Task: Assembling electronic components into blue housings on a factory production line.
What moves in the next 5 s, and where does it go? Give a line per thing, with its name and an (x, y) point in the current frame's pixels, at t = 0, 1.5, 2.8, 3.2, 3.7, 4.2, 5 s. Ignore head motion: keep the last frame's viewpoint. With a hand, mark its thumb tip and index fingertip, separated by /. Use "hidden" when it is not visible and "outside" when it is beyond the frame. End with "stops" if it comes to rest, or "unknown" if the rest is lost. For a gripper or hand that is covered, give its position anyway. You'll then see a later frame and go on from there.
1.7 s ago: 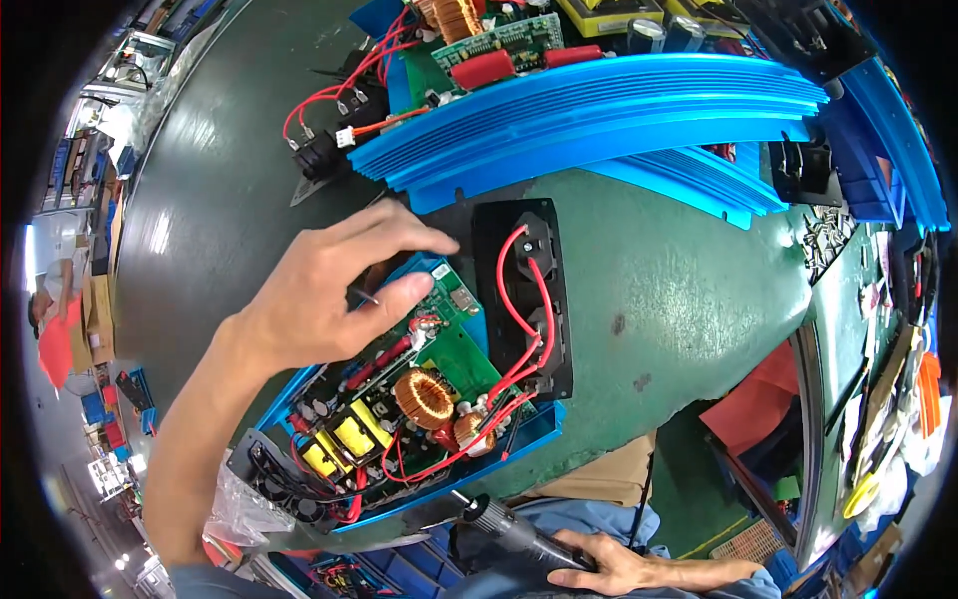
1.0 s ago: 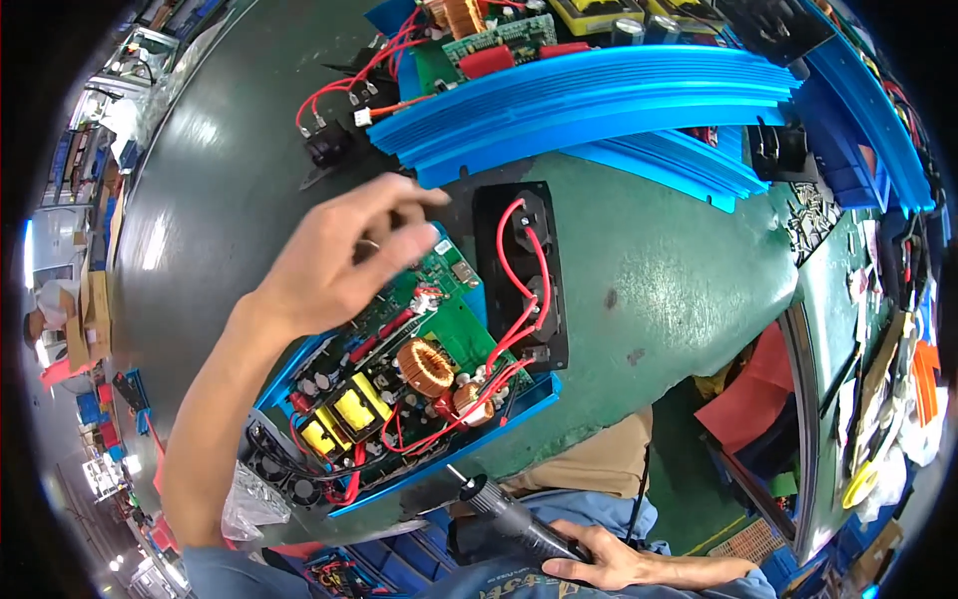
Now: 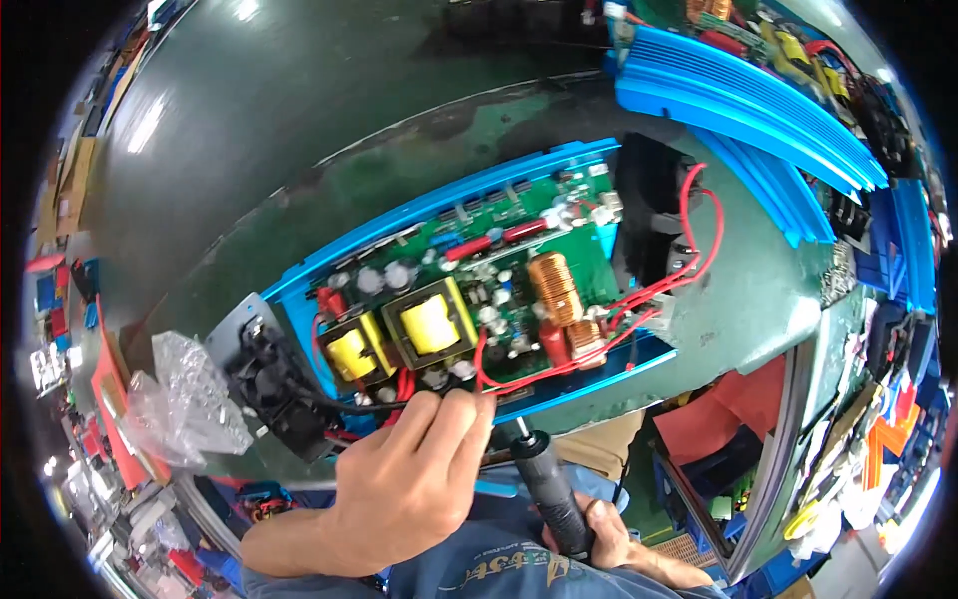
black electric screwdriver: (549, 491) (741, 317) (741, 317) (741, 317) (749, 298) (579, 437) (464, 461)
black twin-fan end panel: (272, 377) (307, 330) (287, 374) (270, 291) (263, 287) (219, 299) (215, 302)
small metal clip: hidden (223, 455) (259, 391) (274, 389) hidden hidden hidden
left hand: (455, 444)/(473, 400) (285, 458)/(279, 411) (249, 412)/(240, 403) (269, 413)/(265, 411) (355, 359)/(348, 341) (328, 354)/(325, 342) (321, 345)/(325, 333)
right hand: (593, 504)/(530, 505) (414, 381)/(416, 348) (434, 385)/(442, 382) (361, 363)/(405, 323) (743, 321)/(784, 300) (562, 509)/(578, 467) (496, 508)/(490, 469)

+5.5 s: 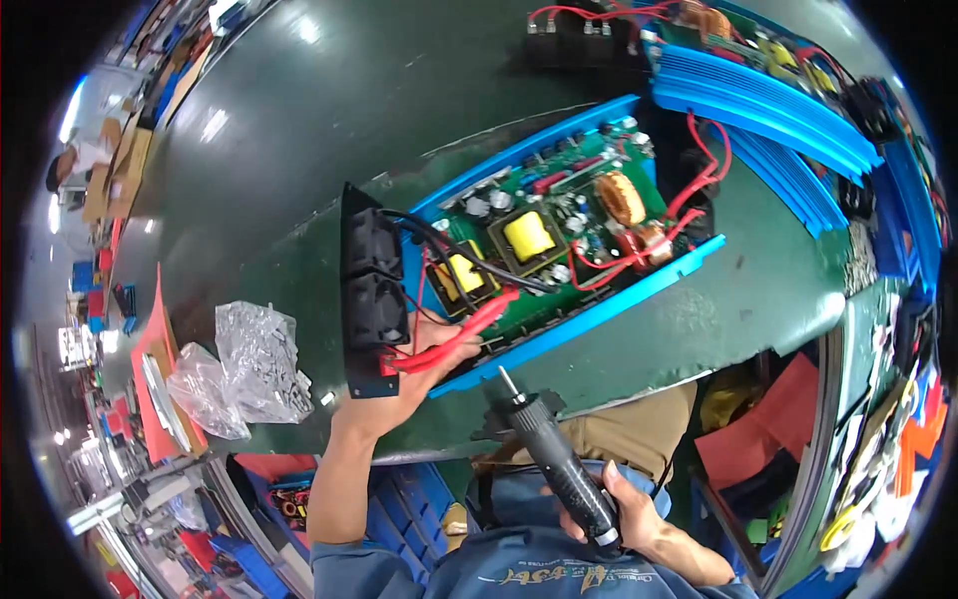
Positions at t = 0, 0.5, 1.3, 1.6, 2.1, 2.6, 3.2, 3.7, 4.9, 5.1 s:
black electric screwdriver: (561, 464) (566, 468) (562, 462) (581, 458) (600, 445) (605, 439) (577, 426) (573, 422) (599, 443) (603, 443)
black twin-fan end panel: (373, 288) (383, 290) (389, 285) (416, 272) (371, 293) stops
left hand: (457, 357)/(461, 350) (468, 360)/(468, 344) (453, 410)/(478, 361) (463, 403)/(473, 359) (313, 405)/(308, 395) (315, 402)/(308, 380) (276, 384)/(269, 362) (499, 299)/(503, 290) (518, 358)/(522, 323) (527, 360)/(533, 322)
right hand: (609, 460)/(537, 491) (613, 464)/(539, 498) (606, 473)/(551, 475) (619, 460)/(554, 472) (642, 471)/(602, 457) (647, 467)/(611, 446) (621, 464)/(601, 431) (617, 458)/(597, 430) (664, 443)/(581, 462) (669, 446)/(588, 464)

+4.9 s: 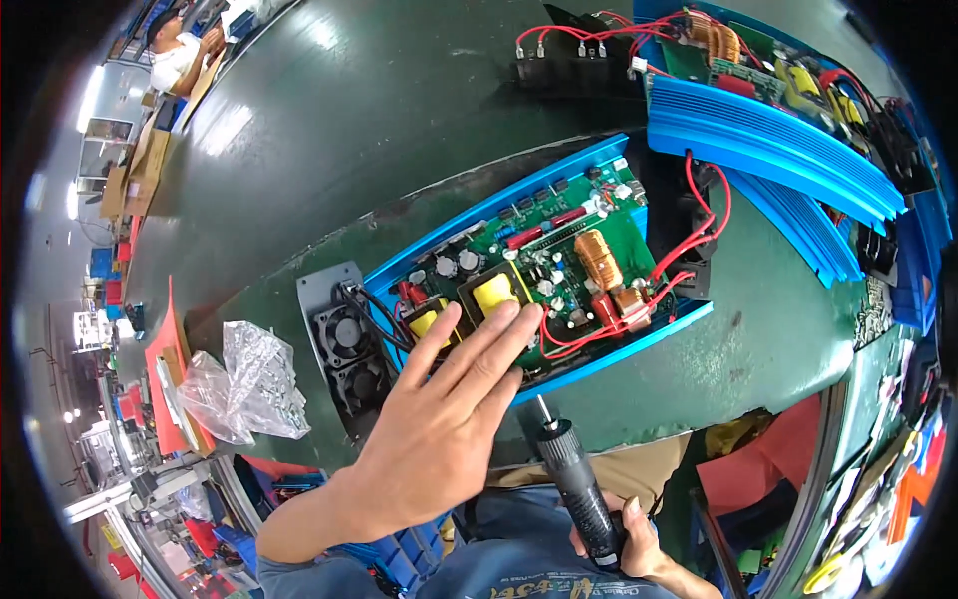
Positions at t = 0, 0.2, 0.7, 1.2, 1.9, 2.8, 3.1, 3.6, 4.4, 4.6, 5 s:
blue housing with circuit board: (539, 277) (539, 277) (539, 277) (539, 277) (539, 277) (539, 277) (539, 277) (539, 277) (539, 277) (539, 277) (556, 299)
black electric screwdriver: (578, 487) (580, 486) (587, 487) (583, 487) (614, 490) (548, 488) (541, 482) (550, 505) (557, 499) (568, 493) (722, 461)
black twin-fan end panel: (347, 352) (347, 352) (347, 352) (347, 352) (347, 352) (347, 352) (347, 352) (347, 352) (347, 352) (347, 352) (384, 411)
left hand: (490, 417)/(499, 382) (500, 419)/(509, 383) (519, 408)/(525, 375) (511, 415)/(516, 383) (291, 384)/(284, 372) (453, 385)/(460, 374) (446, 360)/(445, 353) (466, 395)/(464, 386) (475, 428)/(479, 399) (462, 396)/(466, 370) (450, 258)/(390, 281)
right hand: (638, 498)/(562, 501) (643, 502)/(569, 502) (649, 503)/(576, 499) (635, 502)/(581, 500) (657, 502)/(616, 490) (576, 510)/(557, 478) (574, 504)/(547, 486) (602, 501)/(530, 514) (597, 496)/(529, 507) (616, 499)/(556, 505) (681, 494)/(709, 454)

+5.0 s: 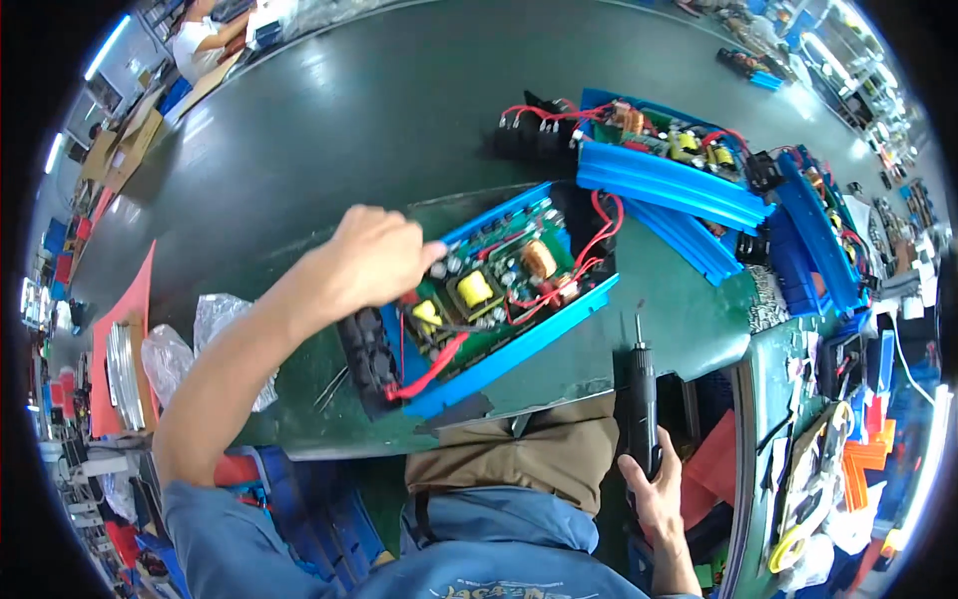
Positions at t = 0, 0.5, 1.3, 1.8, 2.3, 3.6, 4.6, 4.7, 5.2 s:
blue housing with circuit board: (501, 292) (516, 344) (481, 311) (470, 296) stops
black electric screwdriver: (642, 412) (657, 335) hidden hidden hidden (646, 345) (541, 451) (520, 451) (518, 442)
metal tweezers: (332, 386) (332, 386) (332, 386) (338, 406) hidden (440, 378) (416, 311) stops
black twin-fan end panel: (370, 359) (486, 474) (604, 339) (579, 282) stops
left hand: (434, 252)/(381, 269) (455, 366)/(419, 407) (512, 359)/(552, 389) (340, 417)/(333, 402) (357, 434)/(338, 421) (453, 389)/(448, 366) (442, 319)/(439, 299) stops
right hand: (614, 460)/(631, 431) (646, 374)/(658, 346) (487, 246)/(475, 234) (307, 350)/(289, 345) (268, 373)/(256, 366) (535, 404)/(528, 387) (531, 503)/(548, 468) (510, 503)/(527, 468) (512, 490)/(527, 458)

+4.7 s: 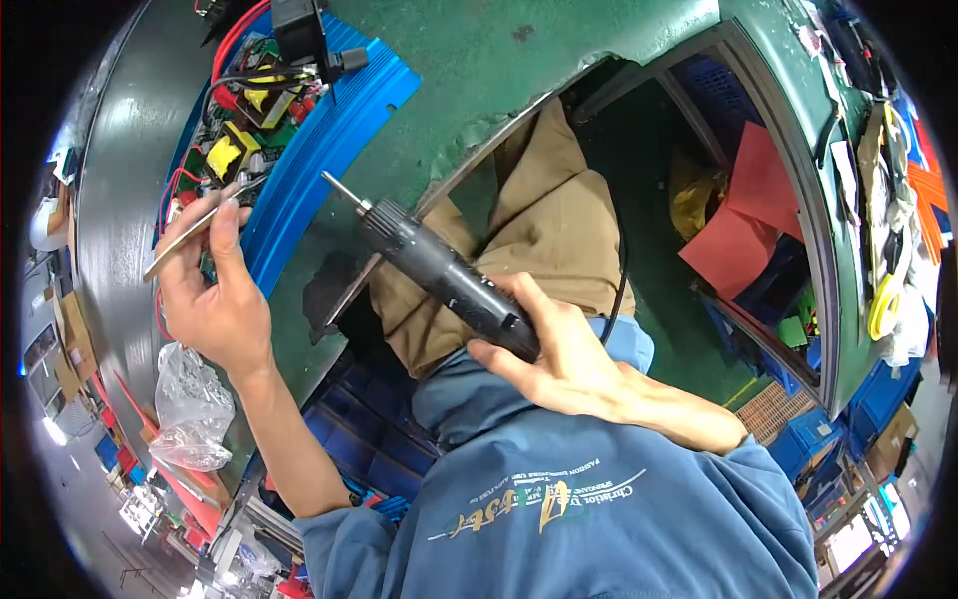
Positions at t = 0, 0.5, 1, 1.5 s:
black electric screwdriver: (449, 277) (432, 268) (446, 288) (504, 282)
metal tweezers: (202, 225) (203, 223) (220, 235) (282, 230)
left hand: (220, 207)/(205, 194) (223, 206)/(207, 193) (244, 214)/(231, 208) (282, 219)/(251, 209)
right hand: (480, 354)/(486, 290) (465, 339)/(472, 279) (517, 273)/(475, 340) (563, 258)/(511, 332)

